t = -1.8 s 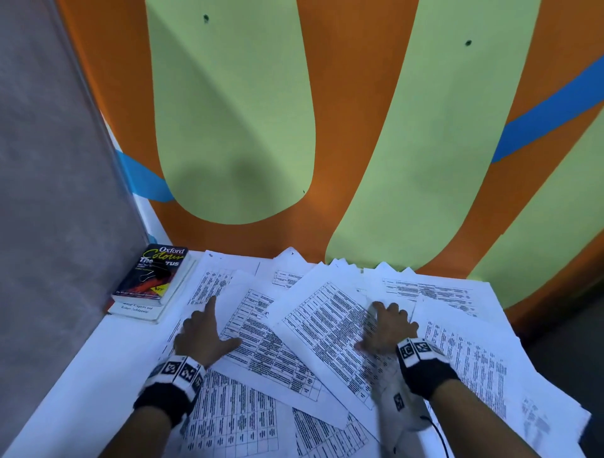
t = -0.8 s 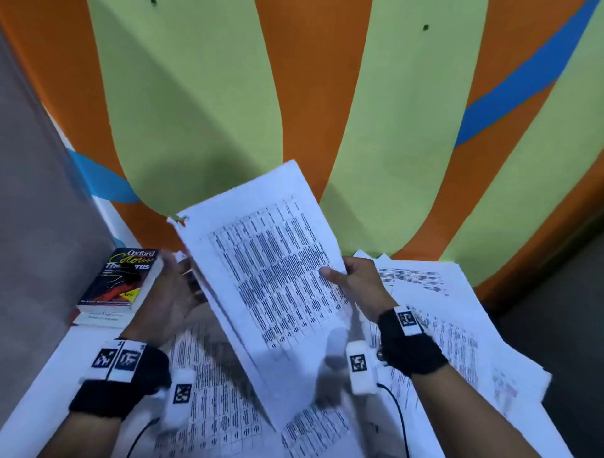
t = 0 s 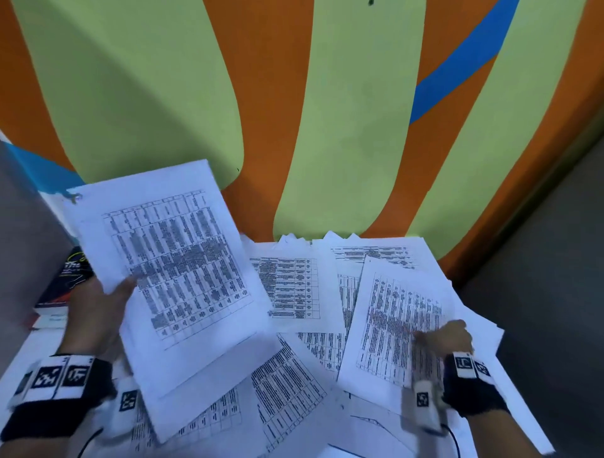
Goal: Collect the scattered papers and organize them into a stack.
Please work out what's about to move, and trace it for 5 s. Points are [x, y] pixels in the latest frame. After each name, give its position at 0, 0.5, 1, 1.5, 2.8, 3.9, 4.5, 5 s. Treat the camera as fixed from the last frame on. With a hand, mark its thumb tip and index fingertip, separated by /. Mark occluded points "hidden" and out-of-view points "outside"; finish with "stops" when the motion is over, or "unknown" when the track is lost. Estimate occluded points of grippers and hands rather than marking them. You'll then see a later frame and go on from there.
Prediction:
stack of printed papers: [175, 274] [79, 339] [143, 354] [162, 356] [223, 220] [216, 261] [54, 253] [65, 250]
printed sheet with notched edge: [396, 335] [314, 280] [265, 309] [266, 309] hidden hidden hidden hidden
printed table sheet: [288, 392] [288, 392] [288, 392] [288, 392] [288, 392] [288, 392] [187, 373] [224, 347]
left hand: [135, 271]/[134, 272] [13, 355]/[10, 369] [81, 370]/[68, 392] [98, 374]/[94, 374] [181, 229]/[161, 214] [187, 256]/[165, 270] [36, 261]/[27, 290] [32, 253]/[10, 258]
right hand: [412, 334]/[451, 333] [364, 257]/[369, 265] [291, 264]/[293, 253] [288, 267]/[285, 259] [271, 220]/[276, 203] [271, 236]/[273, 227] [190, 390]/[228, 320] [256, 316]/[265, 314]

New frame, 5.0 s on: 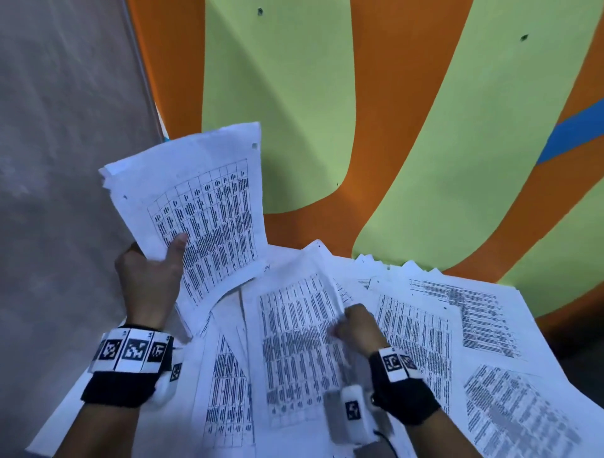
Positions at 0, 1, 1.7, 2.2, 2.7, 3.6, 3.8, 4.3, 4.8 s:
stack of printed papers: [200, 231] [239, 235] [208, 231] [186, 241] [186, 240] [271, 245] [341, 277] stops
printed table sheet: [297, 349] [398, 357] [359, 288] [303, 298] [281, 297] [352, 269] hidden hidden hidden
printed table sheet: [417, 345] [372, 443] hidden hidden hidden hidden hidden hidden hidden
printed table sheet: [311, 263] [311, 263] [311, 263] [311, 263] [220, 349] hidden hidden hidden hidden
left hand: [185, 230]/[167, 231] [226, 234]/[215, 258] [193, 233]/[177, 248] [172, 244]/[163, 247] [171, 243]/[162, 240] [292, 246]/[291, 246] [292, 237]/[300, 236] [313, 262]/[301, 252] [305, 247]/[302, 239]
right hand: [329, 328]/[337, 328] [437, 361]/[454, 362] [399, 297]/[390, 319] [333, 304]/[337, 307] [316, 297]/[319, 299] [397, 253]/[393, 256] [402, 258]/[399, 246] [388, 258]/[400, 236] [391, 268]/[395, 259]

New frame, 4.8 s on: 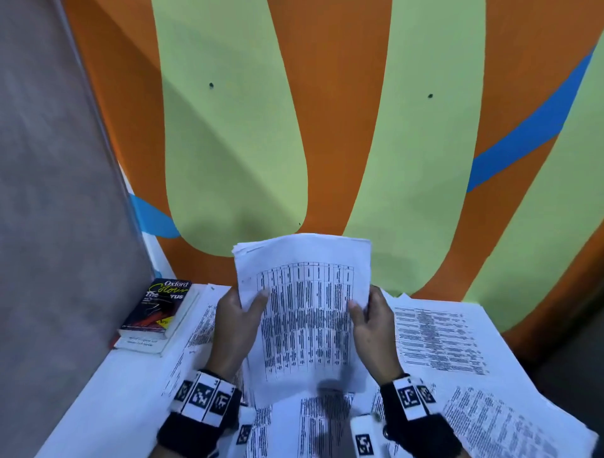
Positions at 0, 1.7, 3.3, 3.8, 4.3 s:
stack of printed papers: [305, 318] hidden hidden hidden [306, 288]
printed sheet marked 9: [436, 342] hidden hidden hidden [507, 397]
printed sheet marked 10: [495, 425] [495, 425] hidden hidden outside

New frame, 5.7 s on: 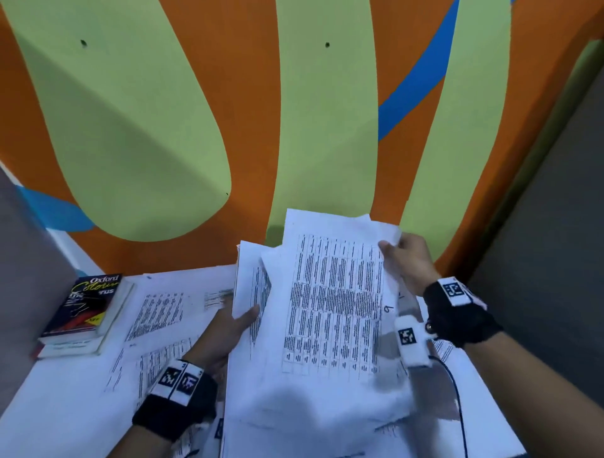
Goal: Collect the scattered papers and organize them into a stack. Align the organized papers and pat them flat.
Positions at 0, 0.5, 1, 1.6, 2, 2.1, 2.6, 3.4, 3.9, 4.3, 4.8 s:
stack of printed papers: [260, 335] [266, 346] [272, 357] [271, 311] [282, 208] [280, 213] [273, 237] [259, 250] [258, 256] [242, 250] [257, 272]
printed sheet marked 9: [335, 307] [308, 260] [293, 342] hidden hidden hidden hidden hidden hidden hidden hidden
right hand: [382, 243]/[383, 253] [375, 241]/[374, 239] [343, 289]/[345, 290] [311, 288]/[318, 273] [328, 198]/[356, 205] [327, 204]/[344, 197] [318, 222]/[325, 217] [302, 222]/[312, 192] [297, 232]/[299, 217] [262, 208]/[258, 200] [322, 272]/[326, 256]

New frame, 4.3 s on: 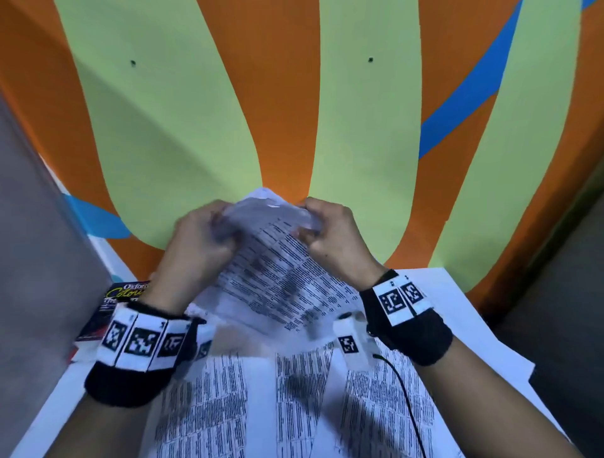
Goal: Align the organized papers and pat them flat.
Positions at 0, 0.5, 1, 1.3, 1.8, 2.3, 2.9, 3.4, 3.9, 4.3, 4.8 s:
stack of printed papers: [274, 274] [287, 295] [303, 316] [304, 318] [304, 325] [317, 292] [248, 288] [229, 281] [192, 284] [185, 289] [146, 300]
printed sheet marked H.R: [382, 411] [382, 411] [382, 411] [382, 411] [382, 411] [382, 411] [382, 411] [387, 403] [419, 364] [420, 304] [310, 416]
left hand: [241, 235]/[243, 208] [204, 267]/[180, 290] [233, 315]/[218, 300] [235, 320]/[222, 302] [243, 321]/[234, 307] [242, 305]/[201, 291] [244, 298]/[239, 304] [222, 294]/[217, 316] [178, 293]/[172, 288] [172, 298]/[164, 291] [126, 310]/[120, 320]
right hand: [295, 230]/[292, 221] [355, 299]/[360, 281] [371, 318]/[377, 297] [379, 314]/[384, 296] [374, 319]/[381, 298] [379, 300]/[383, 298] [381, 345]/[402, 339] [412, 390]/[454, 363] [458, 331]/[465, 340] [478, 277]/[478, 285] [340, 367]/[352, 361]

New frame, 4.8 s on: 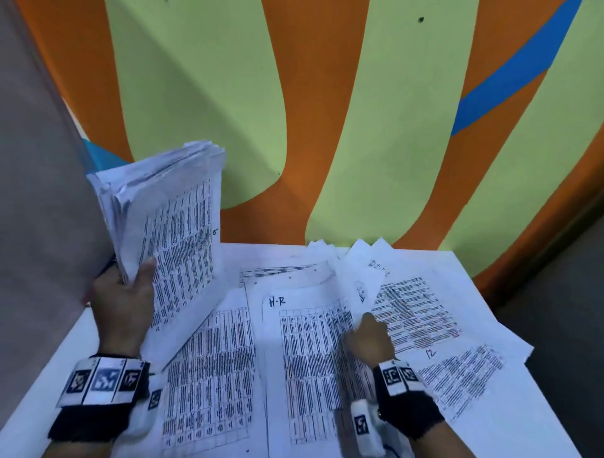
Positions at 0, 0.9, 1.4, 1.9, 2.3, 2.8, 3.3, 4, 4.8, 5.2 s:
stack of printed papers: [170, 250] [108, 264] [97, 266] [146, 262] [272, 301] [314, 215] [311, 240] [315, 246] [322, 217] [314, 233]
printed sheet marked H.R: [321, 373] [238, 358] [216, 370] [269, 265] [290, 297] hidden hidden hidden hidden hidden
printed table sheet: [210, 378] [152, 406] hidden hidden hidden hidden hidden hidden hidden hidden
left hand: [152, 258]/[144, 267] [79, 274]/[81, 292] [67, 278]/[69, 302] [155, 260]/[150, 252] [240, 282]/[246, 271] [255, 218]/[246, 224] [268, 225]/[238, 206] [275, 197]/[256, 184] [270, 173]/[244, 144] [269, 203]/[250, 179]
right hand: [347, 334]/[359, 330] [276, 330]/[286, 332] [257, 346]/[262, 334] [310, 243]/[309, 240] [323, 282]/[323, 272] [348, 228]/[373, 215] [352, 229]/[382, 197] [357, 226]/[363, 202] [375, 193]/[376, 178] [363, 227]/[366, 210]

